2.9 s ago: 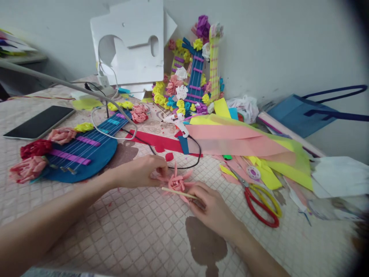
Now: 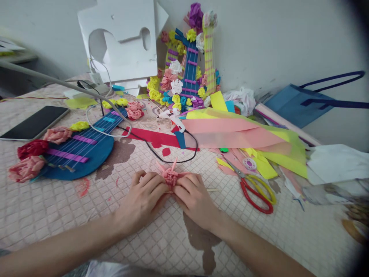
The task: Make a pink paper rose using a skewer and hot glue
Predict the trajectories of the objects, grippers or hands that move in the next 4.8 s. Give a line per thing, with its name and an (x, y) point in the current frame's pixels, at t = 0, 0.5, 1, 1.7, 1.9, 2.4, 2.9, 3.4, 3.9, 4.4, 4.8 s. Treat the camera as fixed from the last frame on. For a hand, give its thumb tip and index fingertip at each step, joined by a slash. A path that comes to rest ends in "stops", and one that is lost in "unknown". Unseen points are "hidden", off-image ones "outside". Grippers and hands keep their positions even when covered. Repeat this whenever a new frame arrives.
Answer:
pink paper rose with loose petals: (170, 176) (170, 177) (171, 179) (169, 180) (169, 180) (169, 180) (168, 180) (166, 181) (164, 180) (159, 176) (158, 176)
wooden skewer: (190, 191) (190, 191) (190, 191) (188, 190) (188, 191) (187, 191) (187, 192) (185, 194) (197, 199) (207, 151) (204, 158)
left hand: (168, 193)/(170, 193) (167, 194)/(172, 195) (167, 194)/(171, 194) (169, 192)/(171, 193) (168, 192)/(171, 193) (168, 192)/(170, 192) (166, 192)/(170, 191) (165, 193)/(168, 193) (158, 189)/(163, 192) (148, 182)/(156, 187) (150, 181)/(156, 185)
right hand: (175, 193)/(173, 197) (175, 194)/(172, 196) (175, 194)/(174, 199) (176, 193)/(174, 198) (176, 193)/(172, 196) (175, 193)/(173, 196) (175, 193)/(172, 195) (179, 197)/(178, 190) (213, 203)/(211, 207) (212, 158)/(212, 157) (191, 163)/(188, 166)

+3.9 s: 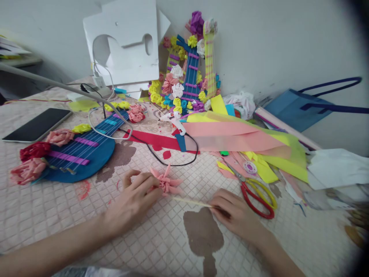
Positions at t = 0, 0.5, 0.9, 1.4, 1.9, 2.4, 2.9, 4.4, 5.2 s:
pink paper rose with loose petals: (165, 183) (159, 179) (159, 179) (158, 177) (158, 176) (157, 176) stops
wooden skewer: (197, 203) (208, 154) (206, 162) stops
left hand: (159, 192)/(163, 196) (149, 185)/(156, 191) (150, 184)/(156, 189) (151, 183)/(156, 187) (152, 183)/(155, 186) (150, 183)/(154, 185) (147, 179)/(151, 179) (150, 174)/(151, 175) (152, 171)/(156, 171)
right hand: (213, 207)/(211, 211) (212, 162)/(212, 161) (191, 166)/(189, 169) (167, 174)/(161, 177) (158, 190)/(158, 189) (158, 188)/(159, 192) (158, 188)/(157, 191) (154, 191)/(154, 195) (153, 191)/(155, 195)

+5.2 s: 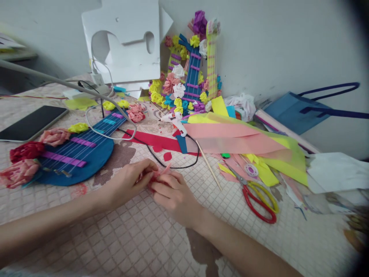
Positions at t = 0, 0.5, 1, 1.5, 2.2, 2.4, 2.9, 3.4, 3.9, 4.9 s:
left hand: (153, 174)/(157, 174) (155, 171)/(157, 174) (152, 167)/(152, 170) (142, 174)/(147, 171) (144, 176)/(146, 177) (147, 175)/(149, 178) (151, 188)/(157, 189) (150, 189)/(155, 191) stops
right hand: (154, 195)/(156, 198) (154, 195)/(155, 197) (154, 194)/(154, 197) (154, 194)/(154, 196) (157, 191)/(153, 193) (158, 190)/(154, 191) (161, 190)/(156, 192) (160, 191)/(156, 189) (160, 192)/(155, 192) (159, 194)/(156, 193)

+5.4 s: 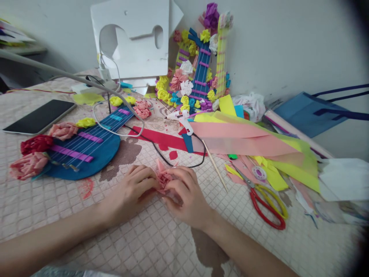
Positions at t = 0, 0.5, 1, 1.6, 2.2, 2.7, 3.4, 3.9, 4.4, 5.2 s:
pink paper rose with loose petals: (164, 179) (160, 182) (156, 183) (156, 181) (157, 180) (157, 181) (157, 181) (158, 176) (158, 172) (158, 171)
white hot glue gun: (181, 119) (181, 118) (188, 114) (186, 192) (181, 200) (185, 201) (188, 205) (196, 193) (197, 126) (187, 124)
left hand: (157, 188)/(160, 191) (149, 190)/(155, 196) (145, 190)/(152, 194) (148, 190)/(153, 195) (149, 190)/(152, 195) (150, 190)/(153, 195) (149, 189)/(153, 194) (151, 185)/(153, 188) (152, 181)/(153, 184) (154, 179)/(153, 182)
right hand: (166, 196)/(165, 190) (193, 136)/(196, 133) (188, 127)/(189, 127) (190, 203)/(198, 204) (189, 210)/(194, 209) (193, 211)/(197, 211) (195, 214)/(191, 211) (198, 206)/(206, 204) (197, 135)/(198, 136) (183, 161)/(182, 154)

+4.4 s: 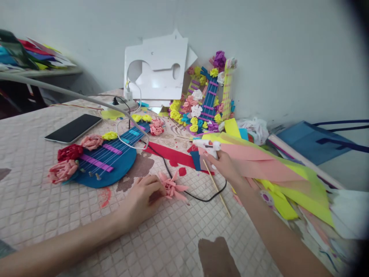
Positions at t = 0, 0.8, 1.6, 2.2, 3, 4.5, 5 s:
white hot glue gun: (207, 147) (197, 144) stops
left hand: (163, 195)/(164, 199) (166, 194)/(165, 197) (167, 194)/(166, 193) (166, 191)/(166, 178) stops
right hand: (206, 154)/(207, 155) (194, 179)/(194, 172) (174, 195)/(174, 184) (175, 196)/(175, 176) (174, 194)/(174, 176) (199, 186)/(193, 183) (182, 203)/(169, 199)

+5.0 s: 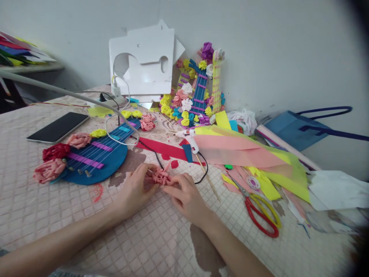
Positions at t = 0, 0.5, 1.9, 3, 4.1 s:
left hand: (156, 183)/(158, 172) (157, 183)/(158, 172) (159, 182)/(158, 173) (171, 176)/(178, 172) unknown
right hand: (174, 193)/(161, 190) (174, 192)/(161, 190) (180, 183)/(174, 181) (192, 185)/(198, 202) (189, 190)/(193, 182)

